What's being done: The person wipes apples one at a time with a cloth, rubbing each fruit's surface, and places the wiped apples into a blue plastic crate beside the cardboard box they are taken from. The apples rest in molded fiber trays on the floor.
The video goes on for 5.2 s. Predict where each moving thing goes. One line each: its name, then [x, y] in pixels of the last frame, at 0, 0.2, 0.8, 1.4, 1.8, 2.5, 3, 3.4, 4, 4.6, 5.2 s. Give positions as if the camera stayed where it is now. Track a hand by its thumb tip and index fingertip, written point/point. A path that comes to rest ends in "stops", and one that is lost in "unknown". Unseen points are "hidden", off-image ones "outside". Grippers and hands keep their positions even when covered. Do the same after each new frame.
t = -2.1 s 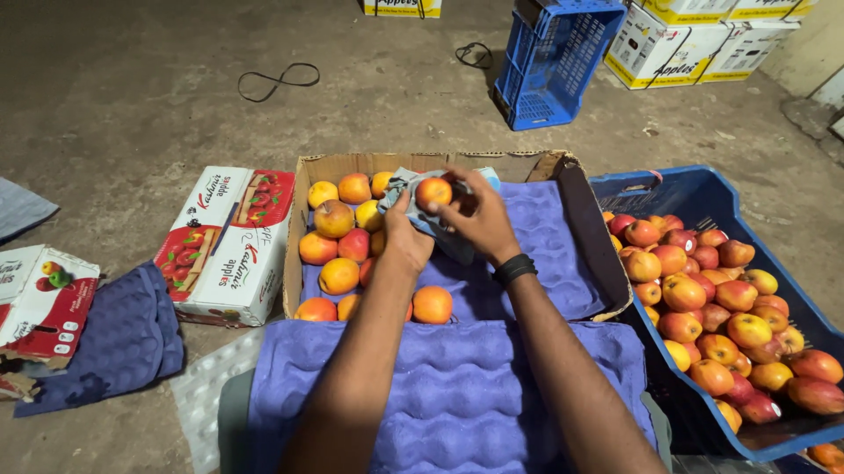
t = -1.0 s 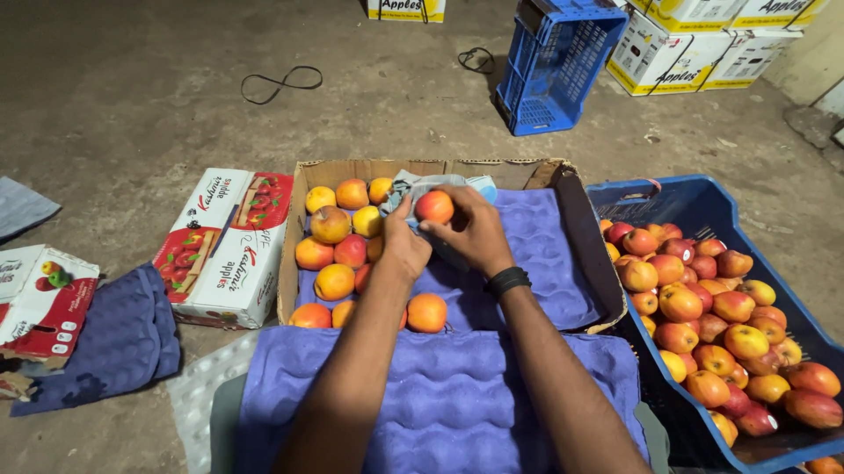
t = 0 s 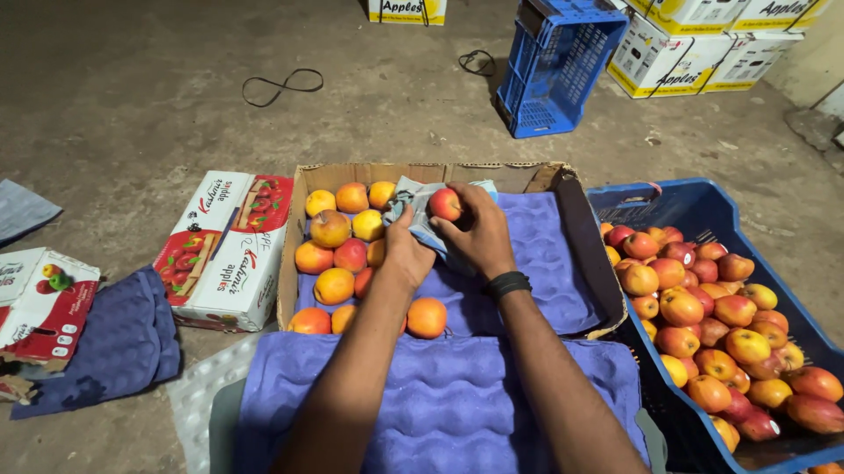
red-orange apple: [446, 205] [421, 214] [435, 215] [439, 209] [447, 202] [428, 218] [433, 219] [433, 217] [453, 201] [427, 223] [449, 202]
right hand: [430, 224]/[446, 184] [424, 233]/[433, 191] [423, 231]/[431, 195] [429, 225]/[442, 184] [438, 218]/[454, 182] [426, 238]/[429, 199] [425, 232]/[433, 199] [426, 229]/[435, 197] [437, 218]/[455, 181] [422, 236]/[430, 198] [433, 219]/[450, 181]

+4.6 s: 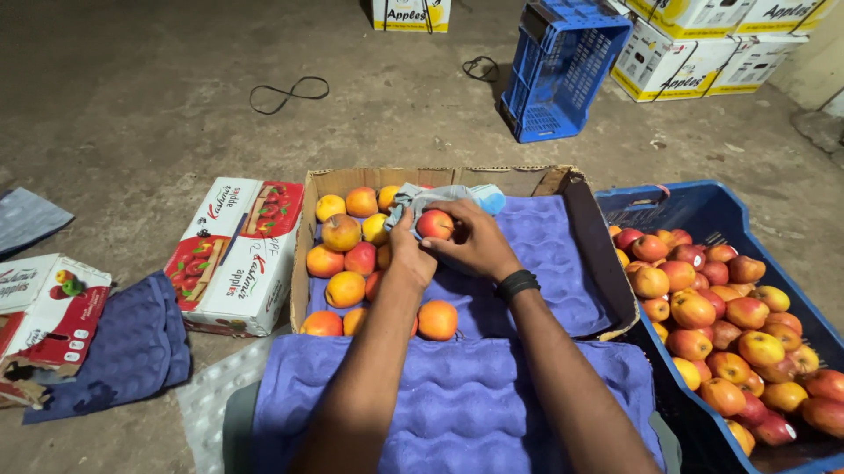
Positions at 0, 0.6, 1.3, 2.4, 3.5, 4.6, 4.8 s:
blue-grey checked cloth: [431, 201] [428, 217] [434, 202] [423, 180] [411, 184] [434, 204] [439, 196]
red-orange apple: [435, 226] [457, 206] [437, 232] hidden hidden hidden hidden
large orange apple: [438, 320] [438, 320] [438, 320] [438, 320] [468, 206] [460, 217] [449, 229]
left hand: [407, 209]/[430, 205] [409, 205]/[433, 197] [410, 208]/[434, 206] [376, 188]/[395, 168] [374, 191]/[394, 169] [418, 205]/[441, 199] [420, 207]/[445, 206]
right hand: [431, 240]/[437, 202] [441, 223]/[457, 185] [426, 251]/[431, 208] [529, 183]/[497, 187] [468, 217]/[469, 192] [449, 219]/[461, 196] [437, 245]/[442, 208]

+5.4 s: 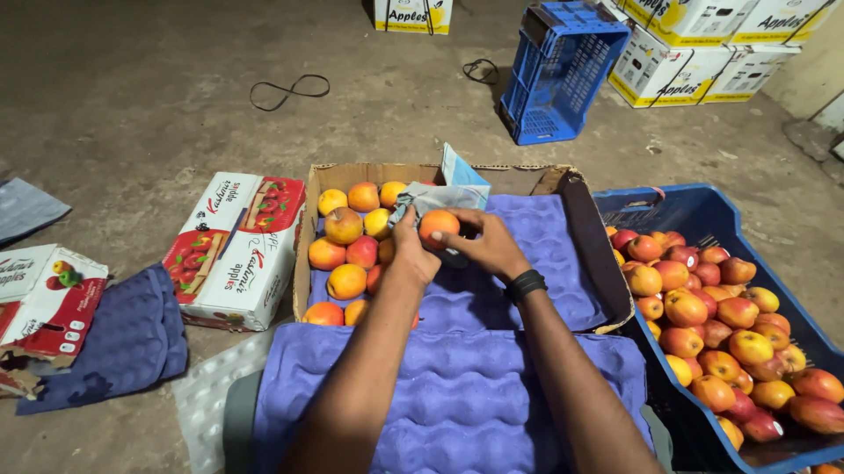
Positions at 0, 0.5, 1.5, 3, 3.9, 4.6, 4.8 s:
blue-grey checked cloth: [444, 194] [439, 198] [453, 220] [440, 221] [443, 222] [441, 199] [438, 217]
large orange apple: [439, 228] [444, 223] [491, 210] [468, 204] [472, 204] [441, 222] [465, 205]
left hand: [409, 205]/[436, 200] [411, 204]/[436, 196] [442, 207]/[466, 206] [423, 200]/[449, 191] [422, 201]/[450, 191] [408, 205]/[432, 196] [415, 201]/[442, 191]
right hand: [439, 237]/[441, 217] [441, 238]/[447, 219] [476, 204]/[496, 200] [454, 220]/[473, 185] [454, 217]/[482, 184] [437, 236]/[446, 197] [448, 225]/[470, 184]

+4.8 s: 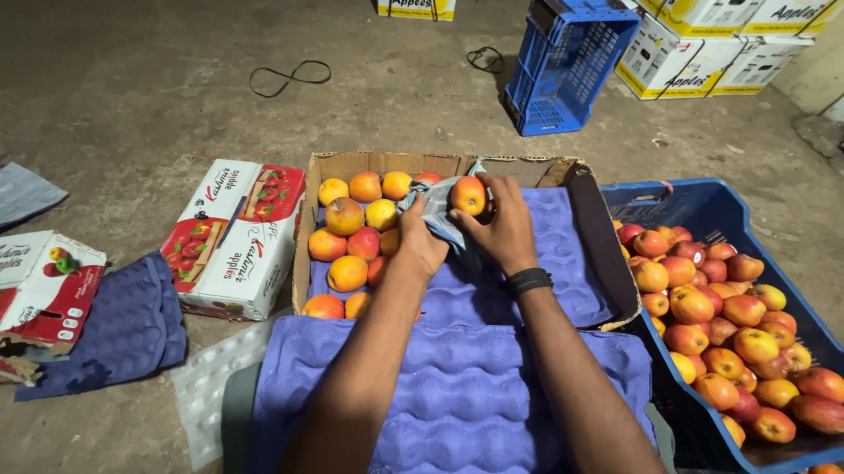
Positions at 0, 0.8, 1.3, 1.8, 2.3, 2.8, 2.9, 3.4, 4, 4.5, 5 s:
blue-grey checked cloth: [440, 208] [431, 199] [436, 212] [441, 205] [433, 200] [433, 192] [449, 187] [445, 190] [438, 204] [439, 206] [437, 195]
large orange apple: [468, 196] [453, 205] [462, 193] [472, 190] [459, 194] [442, 207] [446, 213] [449, 210] [463, 197] [468, 192] [452, 206]
right hand: [451, 217]/[474, 175] [444, 223]/[457, 182] [457, 215]/[472, 173] [452, 212]/[473, 172] [451, 211]/[470, 170] [442, 221]/[456, 179] [436, 228]/[446, 188] [439, 221]/[446, 193] [450, 212]/[471, 177] [452, 209]/[476, 171] [444, 221]/[468, 189]

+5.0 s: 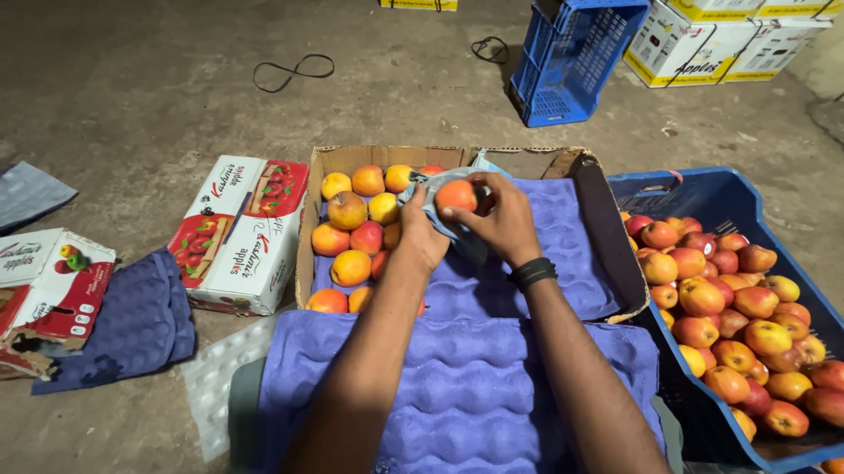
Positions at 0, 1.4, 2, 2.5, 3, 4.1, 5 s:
large orange apple: [456, 199] [451, 213] [455, 199] [452, 205] [453, 207] [472, 182] [482, 175]
right hand: [448, 215]/[472, 182] [444, 224]/[449, 184] [446, 221]/[468, 159] [443, 223]/[454, 182] [446, 222]/[456, 183] [460, 201]/[482, 161] [483, 175]/[494, 155]

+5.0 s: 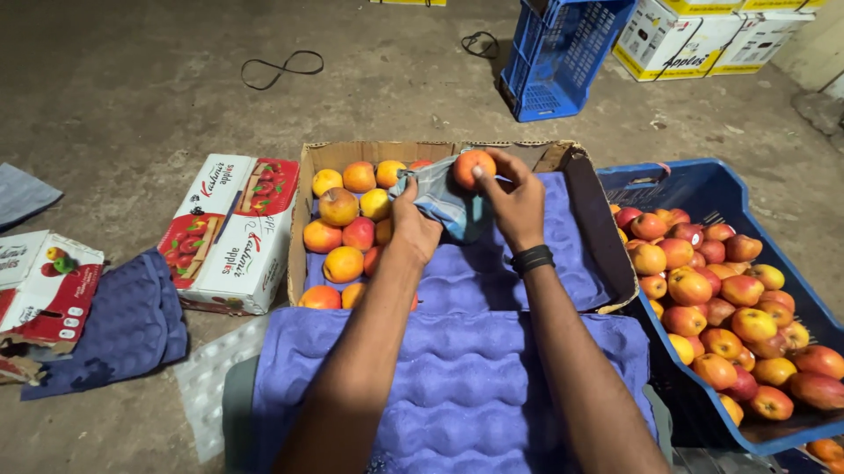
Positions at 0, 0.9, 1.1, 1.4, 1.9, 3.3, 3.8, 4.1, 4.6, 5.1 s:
blue-grey checked cloth: [439, 195] [433, 188] [434, 183] [442, 193] [455, 190] [407, 177] [404, 174] [404, 172] [405, 174] [425, 182]
large orange apple: [473, 170] [458, 187] [452, 202] [470, 183] [522, 159] [717, 381] stops
small red-yellow apple: hidden hidden hidden hidden hidden [477, 164] [434, 198] [438, 195] [439, 196] [479, 182]
left hand: [411, 176]/[436, 167] [411, 173]/[441, 165] [408, 175]/[437, 169] [423, 174]/[454, 170] [412, 173]/[443, 166] [405, 173]/[424, 164] [400, 181]/[425, 171] [404, 179]/[428, 171] [405, 174]/[426, 170] [436, 179]/[455, 177]
right hand: [474, 170]/[485, 150] [448, 204]/[471, 163] [441, 215]/[450, 180] [453, 204]/[472, 161] [507, 173]/[536, 137] [464, 184]/[482, 147] [445, 193]/[450, 177] [437, 214]/[444, 184] [436, 213]/[446, 183] [466, 185]/[491, 177]

